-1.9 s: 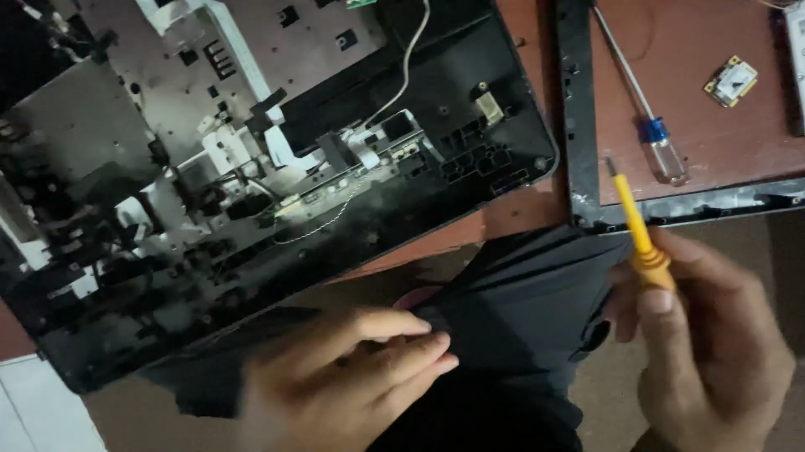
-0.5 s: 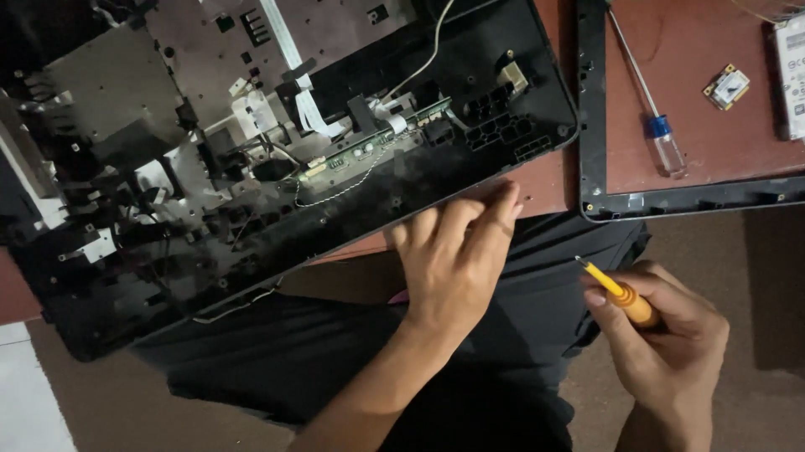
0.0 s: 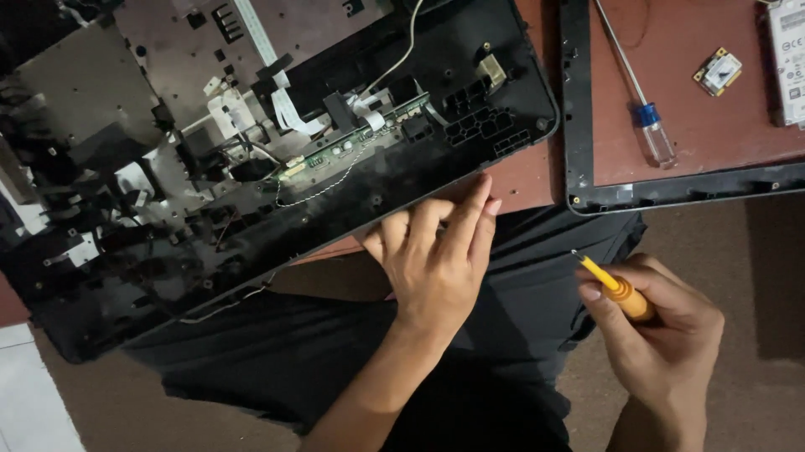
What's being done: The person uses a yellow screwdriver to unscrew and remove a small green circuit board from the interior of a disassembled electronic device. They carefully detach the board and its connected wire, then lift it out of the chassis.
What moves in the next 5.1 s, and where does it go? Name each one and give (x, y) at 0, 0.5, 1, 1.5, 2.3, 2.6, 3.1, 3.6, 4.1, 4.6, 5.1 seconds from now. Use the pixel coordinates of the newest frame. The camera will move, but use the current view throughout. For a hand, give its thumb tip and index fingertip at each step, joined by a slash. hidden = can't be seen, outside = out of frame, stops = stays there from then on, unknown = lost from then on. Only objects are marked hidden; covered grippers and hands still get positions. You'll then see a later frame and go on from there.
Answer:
yellow screwdriver: (616, 289) (627, 257) (408, 260) (378, 249) (366, 245) stops
left hand: (492, 201)/(488, 182) (448, 279)/(437, 263) (289, 183)/(274, 180) (283, 173)/(274, 178) (286, 169)/(271, 183) (292, 164)/(270, 187) (272, 149)/(258, 190) (258, 154)/(265, 170) (245, 155)/(259, 183) (242, 185)/(258, 209) (240, 194)/(253, 214)
right hand: (579, 285)/(586, 273) (625, 293)/(634, 257) (412, 284)/(420, 261) (377, 269)/(382, 241) (366, 263)/(375, 239) (369, 263)/(380, 243) (373, 260)/(384, 239) (370, 265)/(390, 245) (367, 267)/(390, 248) (375, 271)/(390, 242) (358, 264)/(391, 245)

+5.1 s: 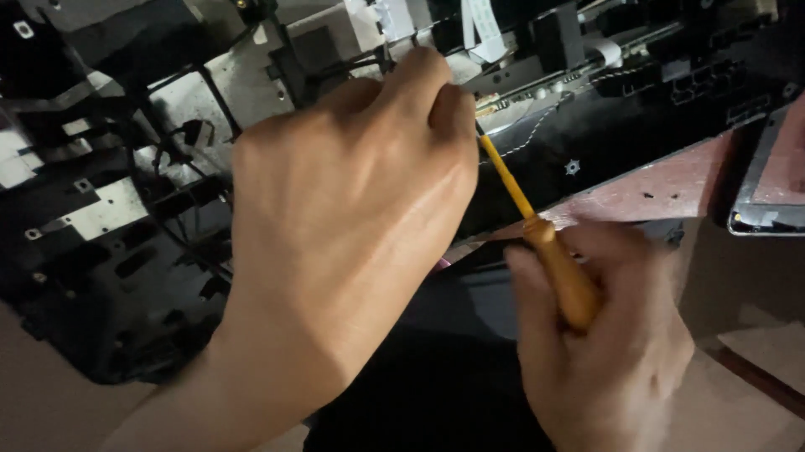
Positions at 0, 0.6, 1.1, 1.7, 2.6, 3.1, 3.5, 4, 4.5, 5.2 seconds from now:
yellow screwdriver: (540, 231) (545, 227) (544, 221) (551, 229) (541, 231) (542, 227) (550, 233) (561, 226) (551, 237) (559, 229)
left hand: (361, 149)/(405, 186) (367, 135)/(405, 178) (357, 127)/(404, 184) (346, 140)/(402, 181) (348, 126)/(396, 189) (376, 122)/(405, 161) (365, 133)/(403, 173) (364, 137)/(406, 177) (371, 142)/(405, 166) (365, 132)/(402, 170)
right hand: (519, 257)/(574, 236) (553, 239)/(593, 238) (535, 214)/(561, 209) (546, 244)/(575, 215) (552, 247)/(565, 226) (519, 247)/(612, 188) (568, 243)/(617, 188) (579, 239)/(612, 221) (541, 243)/(597, 222) (548, 246)/(623, 189)

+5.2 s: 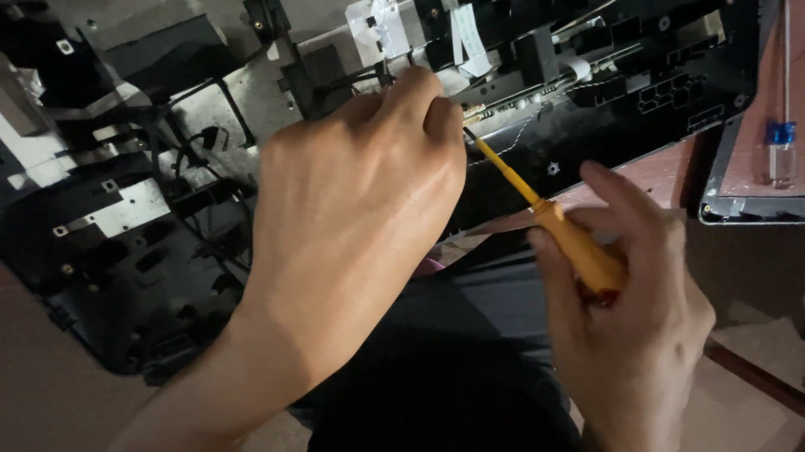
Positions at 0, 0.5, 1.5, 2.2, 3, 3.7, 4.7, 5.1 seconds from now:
yellow screwdriver: (546, 215) (525, 226) (538, 220) (530, 221) (533, 226) stops
left hand: (369, 126)/(402, 161) (364, 143)/(400, 170) (386, 129)/(413, 143) (387, 124)/(402, 150) (385, 124)/(400, 150) (383, 126)/(402, 148) (373, 131)/(404, 151) (379, 130)/(406, 159)
right hand: (537, 231)/(601, 176) (533, 253)/(564, 235) (526, 237)/(582, 196) (544, 239)/(578, 196) (529, 247)/(593, 196) (539, 250)/(584, 193) (520, 251)/(575, 207) (528, 250)/(587, 207)

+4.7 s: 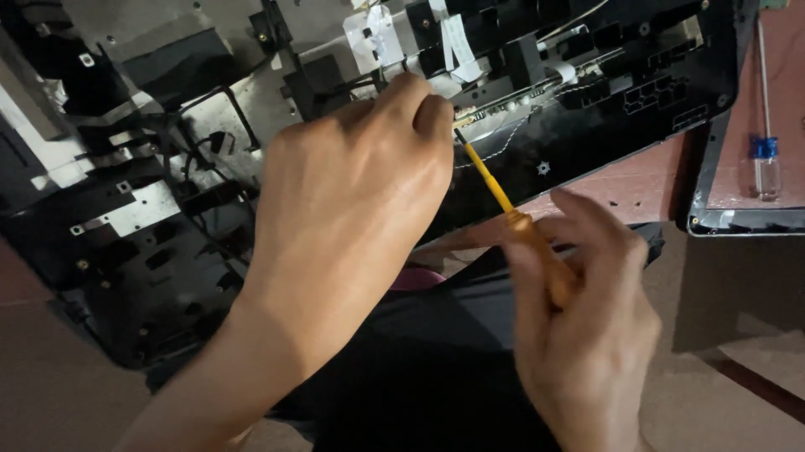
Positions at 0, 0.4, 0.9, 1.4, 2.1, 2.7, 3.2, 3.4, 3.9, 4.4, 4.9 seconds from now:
left hand: (372, 132)/(402, 150) (377, 131)/(403, 156) (369, 130)/(399, 165) (371, 133)/(401, 155) (374, 139)/(404, 161) (388, 136)/(408, 152) (372, 131)/(403, 150) (358, 139)/(396, 152) (365, 144)/(400, 158) (365, 143)/(401, 147) (374, 143)/(404, 148)
right hand: (514, 244)/(566, 200) (522, 243)/(577, 199) (538, 235)/(584, 194) (512, 246)/(573, 210) (525, 254)/(559, 204) (529, 239)/(563, 183) (557, 234)/(551, 205) (556, 227)/(550, 202) (554, 251)/(553, 219) (525, 248)/(598, 214) (532, 253)/(603, 185)

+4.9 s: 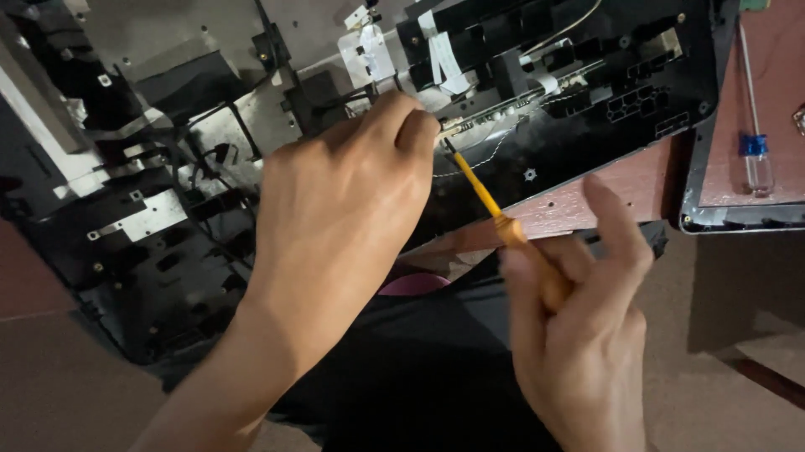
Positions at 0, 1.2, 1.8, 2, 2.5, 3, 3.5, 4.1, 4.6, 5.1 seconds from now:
yellow screwdriver: (508, 229) (515, 224) (512, 222) (518, 231) (520, 242) (510, 233) (506, 235) (510, 236) (508, 234) (539, 235)
left hand: (369, 149)/(397, 153) (366, 142)/(396, 155) (364, 147)/(397, 154) (360, 144)/(393, 157) (360, 152)/(396, 164) (362, 155)/(398, 167) (372, 153)/(399, 164) (371, 158)/(402, 159) (368, 154)/(399, 170) (372, 146)/(400, 162)
right hand: (521, 254)/(588, 187) (511, 244)/(562, 176) (523, 235)/(555, 174) (515, 246)/(557, 181) (517, 261)/(523, 223) (514, 253)/(515, 220) (528, 250)/(517, 219) (530, 250)/(519, 217) (529, 252)/(516, 218) (546, 252)/(554, 222)

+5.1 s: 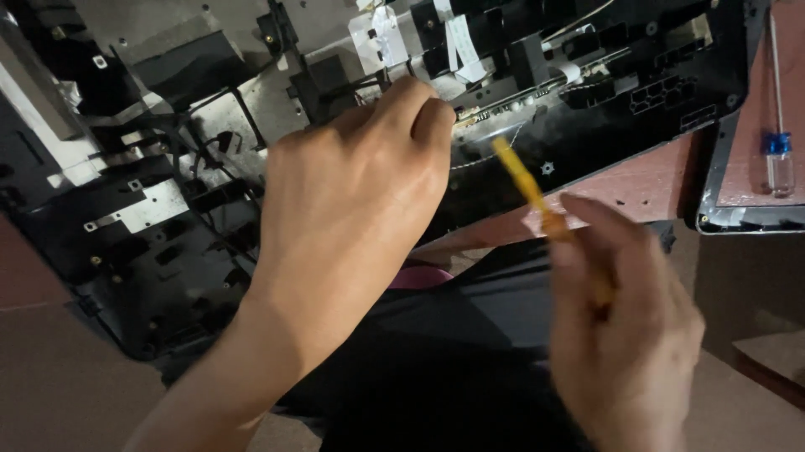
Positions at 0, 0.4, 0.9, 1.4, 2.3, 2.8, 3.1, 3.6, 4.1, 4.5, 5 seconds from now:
yellow screwdriver: (553, 223) (596, 229) (554, 239) (541, 226) (545, 208) (719, 250) (659, 216) (701, 241) outside outside outside
left hand: (379, 126)/(408, 144) (395, 125)/(414, 119) (409, 131)/(423, 115) (403, 135)/(418, 122) (402, 134)/(419, 124) (389, 131)/(419, 112) (393, 130)/(418, 113) (440, 137)/(442, 105) (644, 284)/(693, 262) (635, 231)/(683, 202) (588, 265)/(601, 245)
right hand: (560, 242)/(569, 210) (597, 250)/(599, 212) (557, 260)/(567, 223) (541, 247)/(553, 217) (543, 224)/(570, 196) outside/(796, 204) (675, 211)/(761, 198) (738, 233)/outside outside outside outside

